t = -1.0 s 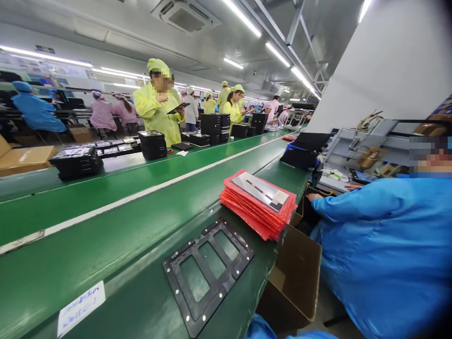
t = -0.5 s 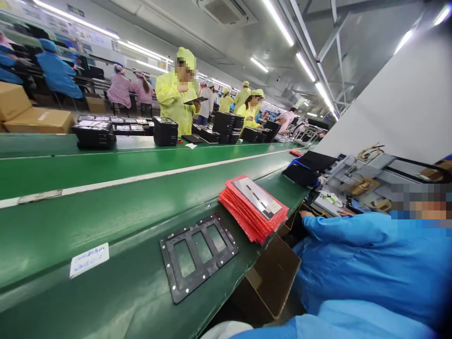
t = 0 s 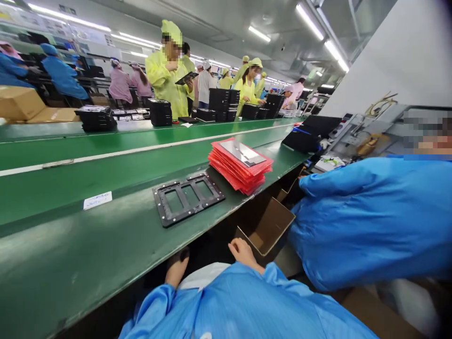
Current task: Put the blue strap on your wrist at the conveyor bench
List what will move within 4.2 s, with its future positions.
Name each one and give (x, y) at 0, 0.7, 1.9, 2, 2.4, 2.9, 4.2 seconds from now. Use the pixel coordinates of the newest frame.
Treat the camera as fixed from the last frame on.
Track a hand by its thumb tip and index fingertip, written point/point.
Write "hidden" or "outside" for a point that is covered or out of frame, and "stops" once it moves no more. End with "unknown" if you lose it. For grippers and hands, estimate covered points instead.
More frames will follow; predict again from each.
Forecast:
blue wrist strap: hidden (235, 240) (235, 198) (234, 196) (230, 196) (231, 201) (224, 191)
left hand: (191, 252)/(192, 249) (229, 246)/(233, 239) (238, 198)/(237, 204) (237, 196)/(237, 203) (231, 196)/(232, 205) (234, 201)/(231, 199) (227, 191)/(227, 185)
right hand: (226, 243)/(228, 248) (233, 249)/(229, 240) (240, 200)/(239, 207) (239, 198)/(240, 206) (233, 202)/(227, 193) (236, 201)/(230, 199) (233, 194)/(231, 193)

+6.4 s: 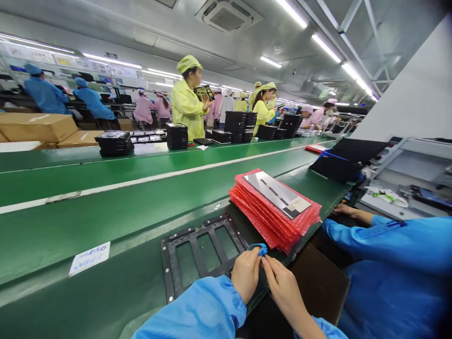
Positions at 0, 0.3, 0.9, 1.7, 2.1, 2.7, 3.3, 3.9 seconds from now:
blue wrist strap: (261, 250) (260, 245) (260, 244) (263, 254) (264, 253) (262, 252) (278, 253) (297, 283)
left hand: (259, 257)/(264, 252) (259, 256)/(265, 247) (262, 258)/(262, 243) (268, 264)/(266, 246) (267, 262)/(266, 246) (264, 258)/(265, 252) (276, 267)/(280, 270) (294, 306)/(297, 300)
right hand: (263, 262)/(256, 257) (260, 257)/(255, 251) (261, 258)/(256, 250) (267, 256)/(266, 268) (271, 255)/(268, 265) (267, 251)/(257, 247) (276, 239)/(268, 231) (273, 238)/(285, 219)

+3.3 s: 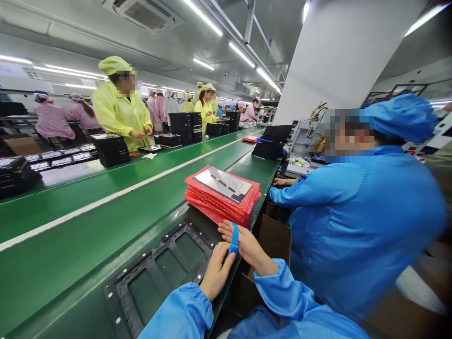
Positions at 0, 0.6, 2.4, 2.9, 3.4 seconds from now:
blue wrist strap: (234, 239) (250, 259) (197, 230) (202, 227) (206, 232)
left hand: (234, 253)/(239, 253) (252, 280)/(254, 272) unknown
right hand: (229, 228)/(223, 223) (225, 229)/(232, 207) (161, 228)/(158, 228) (172, 224)/(171, 224) (175, 228)/(178, 230)

